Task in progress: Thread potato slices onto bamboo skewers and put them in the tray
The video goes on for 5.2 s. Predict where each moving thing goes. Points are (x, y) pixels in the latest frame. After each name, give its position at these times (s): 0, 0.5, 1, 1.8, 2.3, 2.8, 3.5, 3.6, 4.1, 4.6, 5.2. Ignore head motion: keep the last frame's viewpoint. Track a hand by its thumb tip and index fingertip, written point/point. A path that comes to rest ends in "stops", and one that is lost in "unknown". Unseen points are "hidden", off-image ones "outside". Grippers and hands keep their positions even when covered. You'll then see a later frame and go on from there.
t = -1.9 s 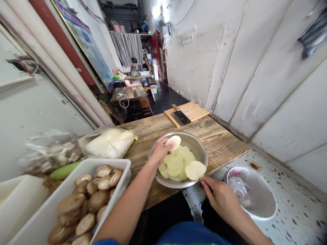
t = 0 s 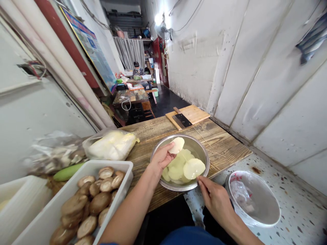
bamboo skewer: (189, 161) (189, 161) (188, 161) (189, 156) (201, 144) (198, 147) (192, 160) (191, 162) stops
large round potato slice: (194, 169) (194, 169) (192, 167) (193, 160) (205, 150) (202, 153) (198, 166) (197, 168) stops
oval potato slice: (176, 145) (176, 145) (177, 143) (182, 144) (195, 133) (192, 137) (184, 151) (183, 154) stops
left hand: (174, 143)/(174, 143) (173, 144)/(174, 142) (173, 141)/(175, 139) (179, 142)/(181, 143) (192, 170)/(194, 163) (199, 168)/(195, 163) (173, 141)/(171, 143) (171, 139)/(170, 141) stops
right hand: (201, 182)/(195, 180) (201, 183)/(195, 178) (198, 182)/(193, 178) (197, 172)/(191, 171) (209, 163)/(204, 162) (207, 166)/(202, 165) (204, 178)/(200, 181) (203, 180)/(199, 183) (202, 179)/(199, 186) stops

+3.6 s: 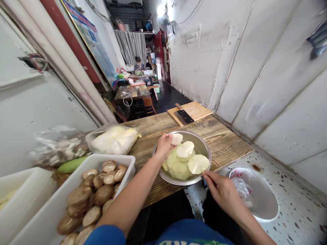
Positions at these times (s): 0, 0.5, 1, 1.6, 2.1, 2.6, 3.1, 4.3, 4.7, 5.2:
left hand: (173, 135)/(172, 137) (175, 135)/(172, 136) (174, 134)/(171, 136) (175, 134)/(172, 136) (176, 135)/(173, 136) (170, 133)/(166, 135) (174, 137)/(170, 135) (177, 138)/(173, 139) (177, 139)/(174, 139) (179, 140)/(177, 141)

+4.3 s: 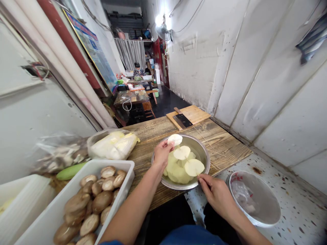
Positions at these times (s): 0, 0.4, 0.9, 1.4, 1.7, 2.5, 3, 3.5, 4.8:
bamboo skewer: (188, 161) (188, 160) (188, 159) (188, 159) (188, 159) (191, 157) (189, 157) stops
oval potato slice: (181, 152) (181, 153) (182, 151) (181, 151) (182, 152) (184, 149) (183, 149) (185, 146) (185, 149)
left hand: (176, 142)/(172, 143) (175, 142)/(173, 143) (177, 144)/(176, 145) (173, 141)/(173, 142) (174, 143)/(175, 142) (177, 139)/(176, 139) (174, 139)/(176, 139) (179, 141)/(180, 137) (182, 141)/(189, 139)
right hand: (200, 178)/(196, 186) (200, 178)/(196, 186) (200, 177)/(196, 185) (200, 178)/(194, 176) (201, 181)/(194, 177) (202, 176)/(195, 175) (202, 177)/(195, 175) (202, 174)/(196, 173) (199, 176)/(192, 174)

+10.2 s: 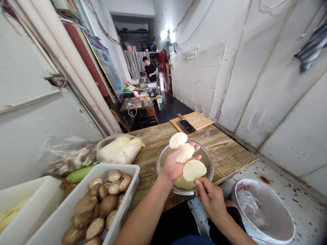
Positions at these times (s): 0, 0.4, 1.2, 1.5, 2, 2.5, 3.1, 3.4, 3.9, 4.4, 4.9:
bamboo skewer: (189, 161) (190, 160) (189, 168) (190, 168) (190, 162) (186, 155) (190, 154) (191, 154) (185, 159) (188, 158) (186, 162)
large round potato slice: (194, 170) (196, 169) (195, 176) (194, 176) (195, 170) (188, 158) (194, 157) (194, 161) (190, 165) (193, 163) (190, 167)
oval potato slice: (185, 152) (188, 153) (184, 160) (185, 160) (187, 155) (179, 144) (183, 142) (184, 143) (177, 148) (182, 150) (178, 153)
small oval potato slice: (178, 140) (180, 139) (178, 146) (181, 147) (181, 143) (172, 135) (179, 132) (178, 134) (172, 137) (175, 137) (172, 140)
left hand: (184, 148)/(188, 140) (188, 151)/(192, 142) (173, 138)/(180, 134) (176, 140)/(184, 137) (185, 149)/(190, 143) (182, 144)/(185, 137) (192, 151)/(194, 145) (179, 142)/(186, 140) (177, 141)/(182, 136) (171, 138)/(182, 137) (168, 134)/(176, 132)
right hand: (197, 182)/(195, 189) (199, 181)/(197, 189) (199, 189)/(195, 193) (198, 188)/(194, 193) (198, 184)/(195, 189) (197, 181)/(195, 189) (200, 179)/(195, 183) (201, 180)/(197, 184) (199, 185)/(194, 189) (202, 183)/(198, 186) (201, 187)/(195, 192)

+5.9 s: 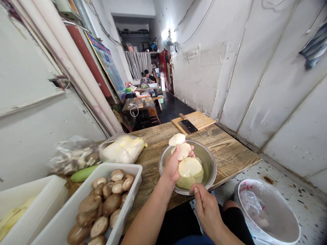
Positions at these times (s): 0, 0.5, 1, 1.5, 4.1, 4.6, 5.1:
bamboo skewer: hidden hidden hidden hidden (209, 144) (216, 149) (219, 162)
left hand: (180, 145)/(187, 141) (189, 156)/(196, 153) (190, 156)/(198, 153) (194, 163)/(204, 171) (127, 177)/(125, 177) (188, 169)/(186, 162) (190, 155)/(188, 156)
right hand: (196, 190)/(191, 195) (198, 186)/(192, 190) (197, 186)/(192, 192) (199, 186)/(192, 182) (217, 160)/(218, 162) (228, 168)/(223, 164) (226, 180)/(220, 177)

